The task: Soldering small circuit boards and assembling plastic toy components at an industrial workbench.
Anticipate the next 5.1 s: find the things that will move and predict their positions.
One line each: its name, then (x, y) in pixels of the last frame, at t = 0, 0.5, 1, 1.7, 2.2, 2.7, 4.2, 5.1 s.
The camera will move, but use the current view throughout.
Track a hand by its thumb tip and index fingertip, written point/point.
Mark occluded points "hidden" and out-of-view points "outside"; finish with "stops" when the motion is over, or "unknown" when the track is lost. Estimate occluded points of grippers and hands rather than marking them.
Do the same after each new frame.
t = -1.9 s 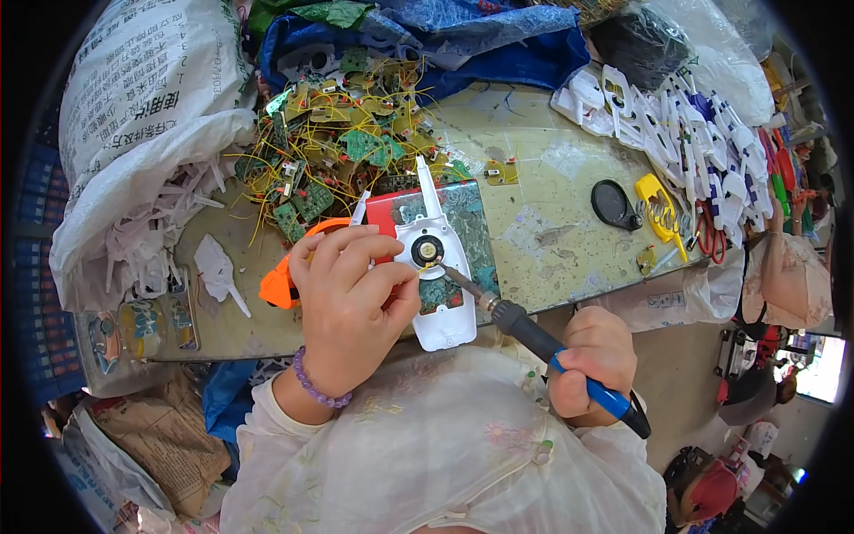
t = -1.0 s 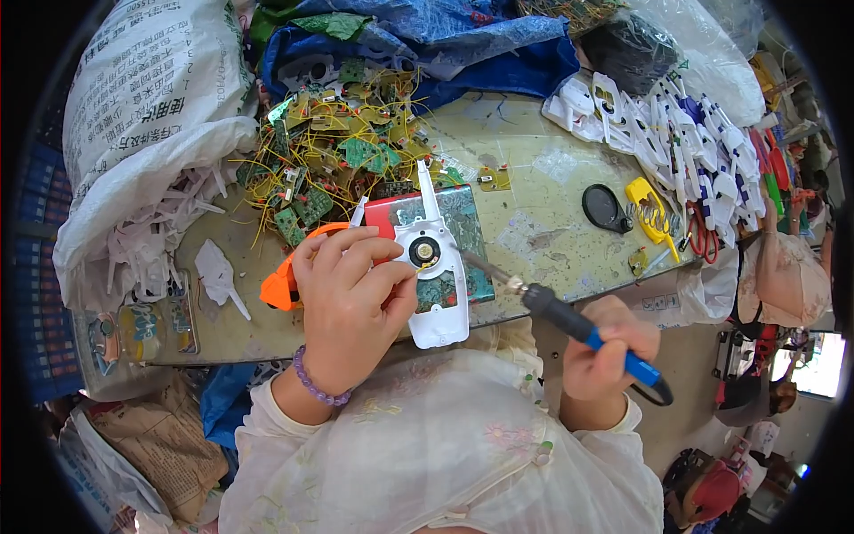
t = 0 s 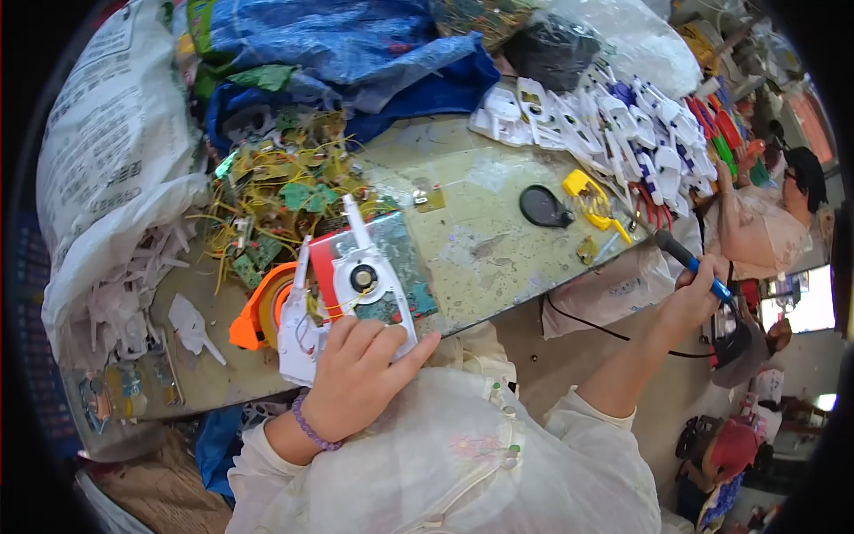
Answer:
blue and black soldering iron: (682, 255) (632, 209) (642, 206) (615, 210) stops
white toy front shell with speaker: (370, 288) (321, 301) (304, 306) (249, 329) (229, 474) hidden hidden hidden
white toy back shell with antenna: (300, 327) (300, 327) (288, 348) (255, 353) (239, 488) hidden hidden hidden
left hand: (400, 364)/(428, 337) (300, 354)/(282, 347) (305, 362)/(272, 331) (268, 393)/(246, 315) (239, 498)/(229, 465) (257, 427)/(253, 413) (253, 241)/(247, 216) (270, 205)/(270, 195)
right hand: (713, 260)/(702, 265) (653, 194)/(651, 200) (654, 188)/(644, 195) (501, 452)/(479, 445) outside outside outside outside

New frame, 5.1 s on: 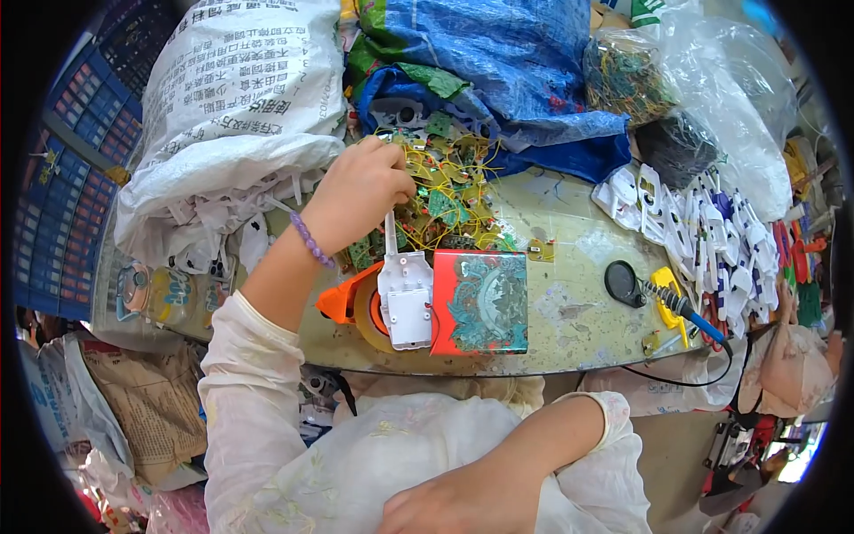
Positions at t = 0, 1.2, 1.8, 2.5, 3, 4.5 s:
white toy back shell with antenna: (406, 296) (406, 296) (403, 286) (366, 301) (393, 299) (388, 311)
small green circuit board with yellow wires: hidden (516, 241) (470, 284) (447, 301) (444, 323) (433, 315)
left hand: (400, 199)/(404, 191) (408, 295)/(413, 290) (416, 342)/(430, 331) (322, 294)/(327, 282) (430, 322)/(431, 309) (354, 303)/(350, 292)
right hand: outside (529, 263)/(528, 241) (481, 288)/(483, 269) (447, 282)/(432, 278) (439, 315)/(433, 294) (443, 338)/(445, 306)

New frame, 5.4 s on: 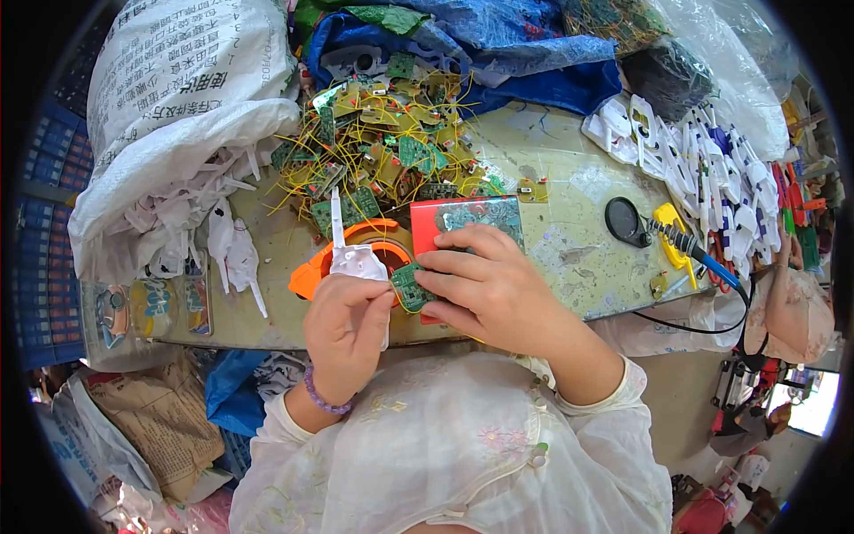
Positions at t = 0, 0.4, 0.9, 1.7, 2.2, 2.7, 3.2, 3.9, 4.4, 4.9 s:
white toy back shell with antenna: (359, 274) (360, 285) (379, 295) (385, 287) (384, 286) (382, 285) (378, 282) (369, 274) stops
small green circuit board with yellow wires: (412, 287) (413, 289) (412, 292) (414, 276) (416, 283) (413, 282) (425, 279) (429, 279) stops
left hand: (385, 298)/(380, 289) (355, 283)/(347, 274) (376, 267)/(378, 260) (424, 297)/(418, 282) (414, 295)/(409, 281) (410, 300)/(410, 286) (414, 312)/(415, 301) (427, 301)/(428, 289) (430, 302)/(431, 288) (425, 303)/(425, 292)
right hand: (435, 310)/(423, 279) (435, 309)/(427, 278) (435, 317)/(428, 290) (446, 297)/(442, 283) (446, 292)/(444, 282) (441, 295)/(422, 261) (450, 299)/(437, 267) (457, 298)/(451, 260) (464, 332)/(467, 295) (459, 306)/(445, 268)

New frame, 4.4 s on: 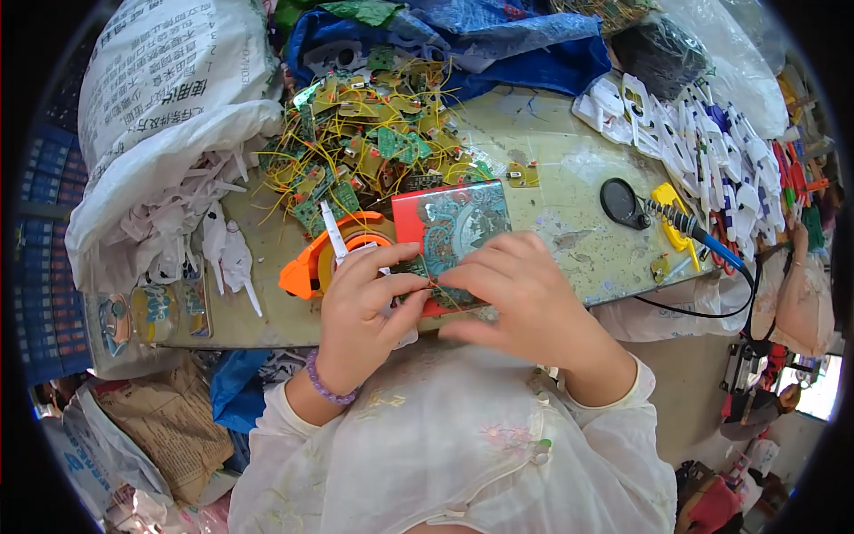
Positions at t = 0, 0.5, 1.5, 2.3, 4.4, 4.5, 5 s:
blue and black soldering iron: (701, 235) (701, 235) (701, 235) (716, 342) (549, 312) (549, 314) (576, 308)
right hand: (452, 323)/(452, 284) (446, 296)/(429, 258) (696, 254)/(709, 256) (737, 362)/(734, 356) (562, 318)/(572, 306) (559, 323)/(570, 308) (603, 323)/(607, 307)

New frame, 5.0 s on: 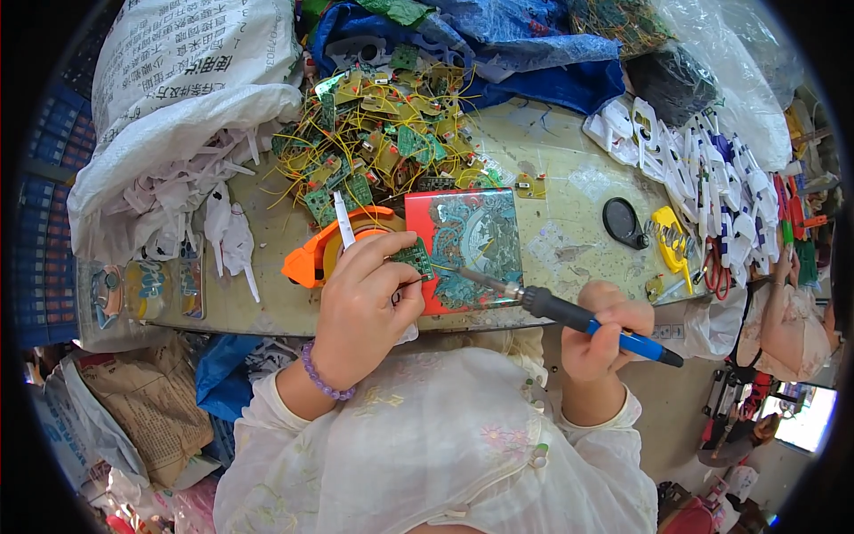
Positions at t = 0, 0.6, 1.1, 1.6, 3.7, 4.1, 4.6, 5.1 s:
blue and black soldering iron: (576, 318) (560, 240) (455, 213) (451, 215) (558, 324) (551, 343) (581, 341) (739, 334)
left hand: (410, 284)/(407, 277) (423, 291)/(422, 280) (416, 301)/(422, 281) (412, 301)/(411, 289) unknown
right hand: (602, 333)/(606, 319) (560, 291)/(577, 241) (435, 273)/(446, 212) (436, 275)/(443, 216) (613, 333)/(583, 329) (587, 366)/(568, 347) (637, 361)/(605, 347) (764, 344)/(751, 341)

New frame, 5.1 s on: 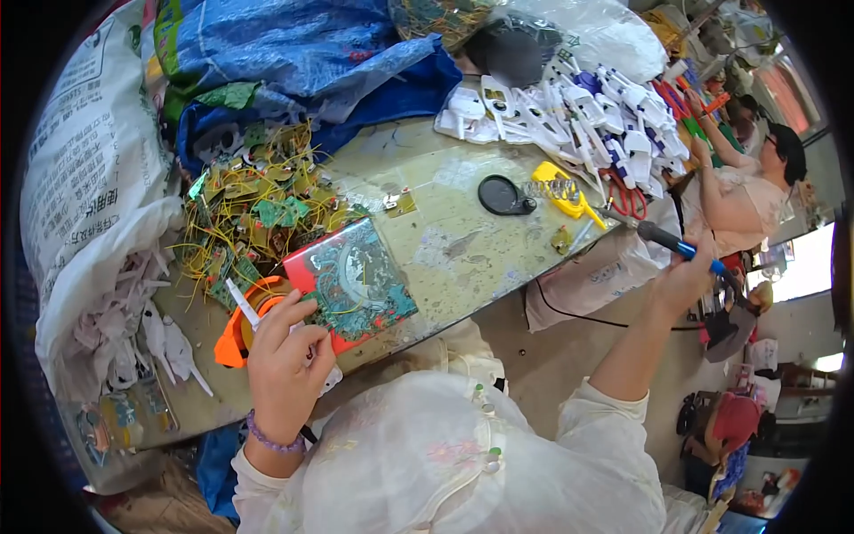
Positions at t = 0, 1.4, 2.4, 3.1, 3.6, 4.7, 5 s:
blue and black soldering iron: (666, 240) (578, 186) stops
white toy back shell with antenna: (283, 342) (299, 353) (306, 346) stops
small green circuit board with yellow wires: (318, 311) hidden (291, 335) (282, 341) (280, 353) hidden hidden
white toy front shell with speaker: hidden (368, 123) (357, 273) stops
left hand: (321, 338)/(317, 335) (309, 359)/(291, 319) (305, 352)/(279, 326) (299, 369)/(265, 338) (299, 357)/(275, 326) (302, 363)/(298, 350) (301, 341)/(295, 328)
right hand: (700, 236)/(684, 241) (364, 140)/(369, 119) (388, 325)/(386, 302) (333, 337)/(319, 324) (293, 373)/(261, 370) (316, 388)/(295, 361) (408, 342)/(382, 299)

